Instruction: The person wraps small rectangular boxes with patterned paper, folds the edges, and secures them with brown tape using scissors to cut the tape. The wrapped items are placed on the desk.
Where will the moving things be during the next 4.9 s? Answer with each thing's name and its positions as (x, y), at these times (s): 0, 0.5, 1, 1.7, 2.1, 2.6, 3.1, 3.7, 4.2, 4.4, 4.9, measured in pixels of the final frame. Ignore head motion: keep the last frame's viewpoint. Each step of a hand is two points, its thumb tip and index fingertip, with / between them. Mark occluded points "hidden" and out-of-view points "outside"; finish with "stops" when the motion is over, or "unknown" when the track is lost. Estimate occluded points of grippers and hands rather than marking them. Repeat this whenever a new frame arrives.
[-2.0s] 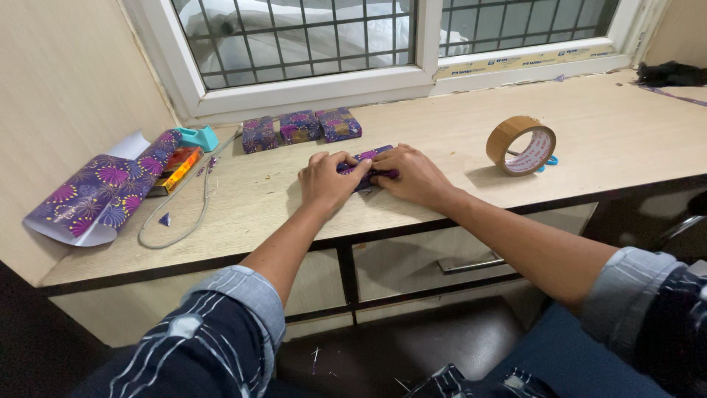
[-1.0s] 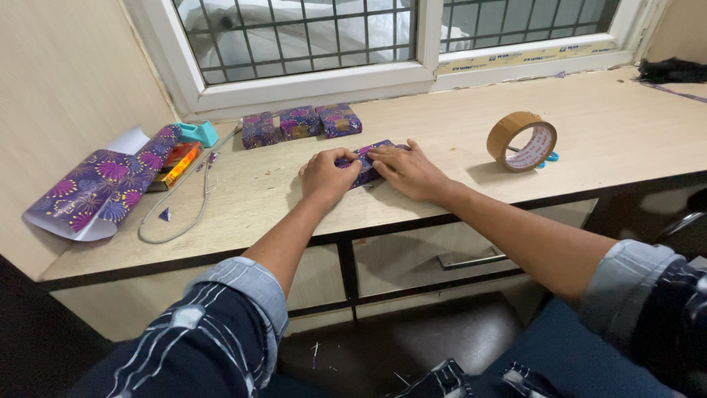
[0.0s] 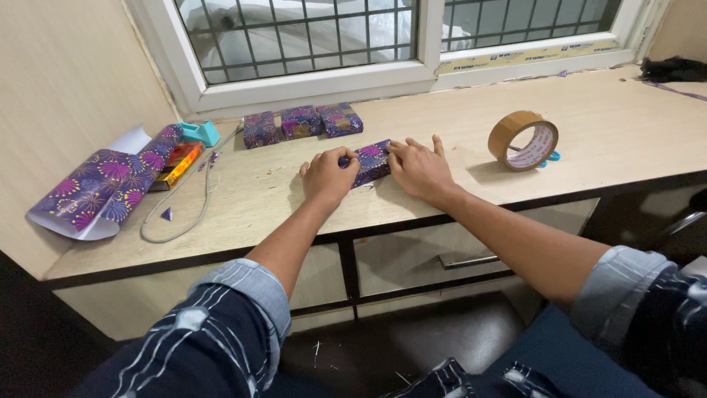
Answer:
orange box partly wrapped in purple patterned paper: (369, 161) (372, 162) (372, 162) (320, 156) stops
roll of brown tape: (524, 140) (524, 140) (524, 140) (524, 140) (479, 142) (415, 154) (404, 157) (387, 158) stops
left hand: (356, 162)/(354, 160) (355, 163)/(355, 163) (354, 163)/(354, 163) (332, 133)/(326, 132) (400, 170)/(395, 162) (409, 171)/(380, 122) (407, 177)/(387, 136) (406, 178)/(387, 117) stops
right hand: (394, 157)/(390, 149) (419, 151)/(415, 140) (416, 154)/(414, 143) (528, 151)/(583, 102) (497, 127)/(498, 108) (417, 155)/(407, 129) (410, 160)/(410, 127) (398, 149)/(399, 137) (401, 145)/(403, 136) (401, 145)/(403, 142) (401, 148)/(398, 135)

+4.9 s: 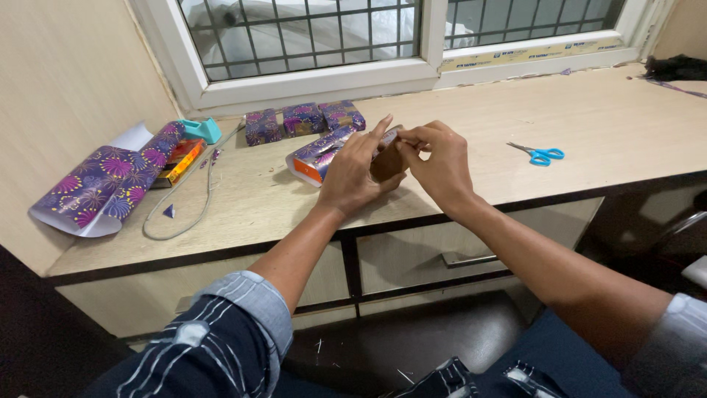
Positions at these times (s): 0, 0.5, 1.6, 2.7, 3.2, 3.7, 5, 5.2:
right hand: (403, 146)/(399, 133) (404, 162)/(420, 120) (402, 156)/(403, 102) (397, 148)/(401, 146) (396, 144)/(402, 141) (395, 143)/(398, 141) (394, 152)/(402, 126) (389, 149)/(394, 124)

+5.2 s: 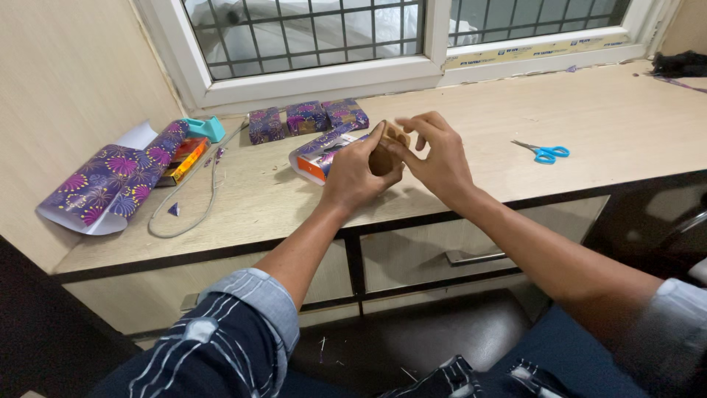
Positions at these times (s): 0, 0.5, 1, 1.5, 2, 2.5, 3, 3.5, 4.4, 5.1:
left hand: (402, 170)/(383, 121) (399, 169)/(380, 122) (398, 170)/(378, 126) (396, 163)/(370, 124) (395, 163)/(370, 123) (396, 149)/(385, 140) (412, 169)/(388, 123) (404, 175)/(386, 130) stops
right hand: (392, 147)/(396, 122) (396, 144)/(396, 139) (398, 142)/(396, 136) (402, 139)/(390, 131) (394, 149)/(390, 125) (440, 133)/(439, 115) (412, 155)/(420, 90) (405, 158)/(402, 84) (407, 161)/(409, 81) (404, 164)/(408, 81)

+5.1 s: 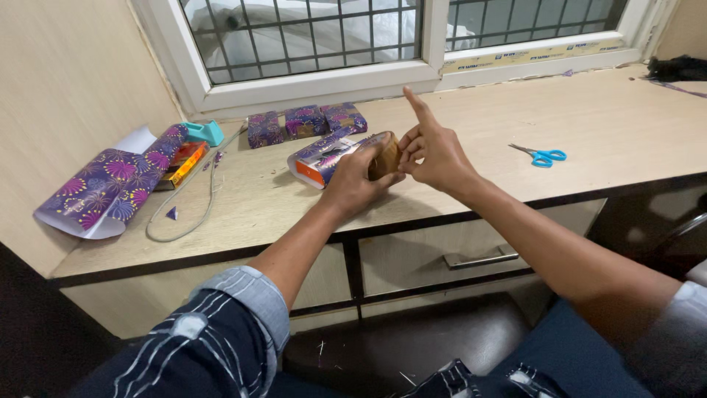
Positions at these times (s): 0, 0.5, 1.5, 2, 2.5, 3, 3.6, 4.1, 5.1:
left hand: (407, 179)/(389, 134) (408, 176)/(389, 131) (404, 169)/(382, 129) (387, 153)/(385, 134) (384, 146)/(383, 132) (374, 141)/(372, 137) (371, 143)/(369, 139) (376, 146)/(373, 148) (382, 150)/(378, 147)
right hand: (403, 167)/(407, 85) (407, 158)/(410, 143) (402, 145)/(402, 139) (406, 135)/(399, 131) (376, 177)/(386, 132) (378, 179)/(395, 129) (377, 182)/(394, 134) (377, 179)/(397, 133) (376, 173)/(405, 129)

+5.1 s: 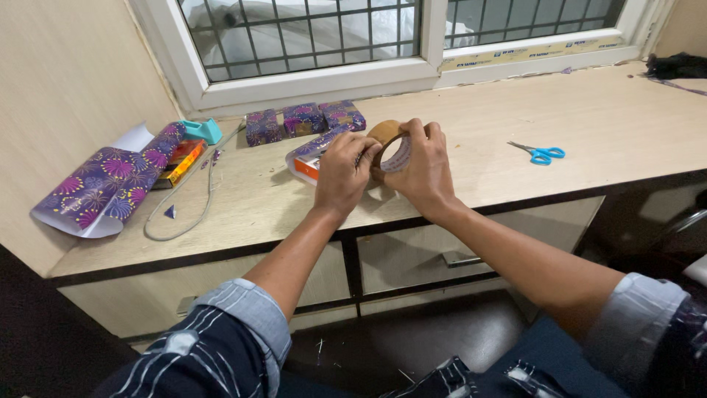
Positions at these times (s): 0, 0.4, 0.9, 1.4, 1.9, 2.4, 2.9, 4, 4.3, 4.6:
roll of brown tape: (389, 150) (388, 150) (380, 155) (387, 157) (388, 160) (391, 161) (389, 165) (378, 162) (380, 162) (384, 163)
left hand: (379, 149)/(376, 146) (379, 149)/(376, 147) (365, 134)/(365, 136) (363, 128)/(362, 126) (373, 114)/(370, 132) (375, 110)/(372, 112) (374, 108)/(371, 110) (346, 108)/(350, 129) (350, 110)/(351, 127) (358, 116)/(356, 123)
right hand: (374, 172)/(402, 128) (373, 173)/(403, 130) (381, 169)/(392, 123) (390, 153)/(380, 130) (397, 144)/(386, 151) (399, 142)/(386, 153) (383, 156)/(384, 138) (469, 158)/(483, 161) (496, 163)/(491, 155) (536, 153)/(539, 148)

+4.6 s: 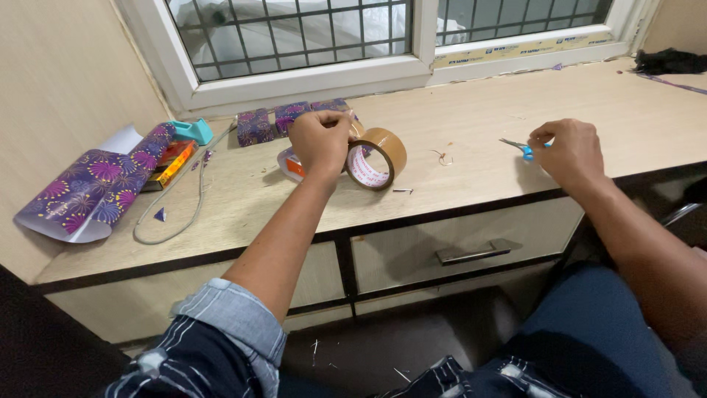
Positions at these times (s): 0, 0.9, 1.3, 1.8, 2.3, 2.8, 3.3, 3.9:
roll of brown tape: (376, 159) (388, 151) (391, 144) (392, 144) (392, 142) (392, 141) (408, 142) (408, 142)
small blue-handled scissors: (526, 148) (450, 123) (375, 156) (372, 150) (372, 146) (373, 145) (375, 151) (482, 150)
left hand: (349, 112)/(348, 119) (341, 122)/(349, 130) (342, 126)/(353, 136) (343, 125)/(356, 135) (343, 125)/(357, 136) (341, 122)/(356, 133) (345, 124)/(357, 135) (362, 143)/(363, 141)
right hand: (531, 147)/(534, 141) (449, 119)/(441, 133) (380, 144)/(374, 172) (374, 138)/(369, 162) (370, 134)/(372, 156) (367, 132)/(367, 150) (370, 141)/(373, 158) (489, 156)/(497, 150)

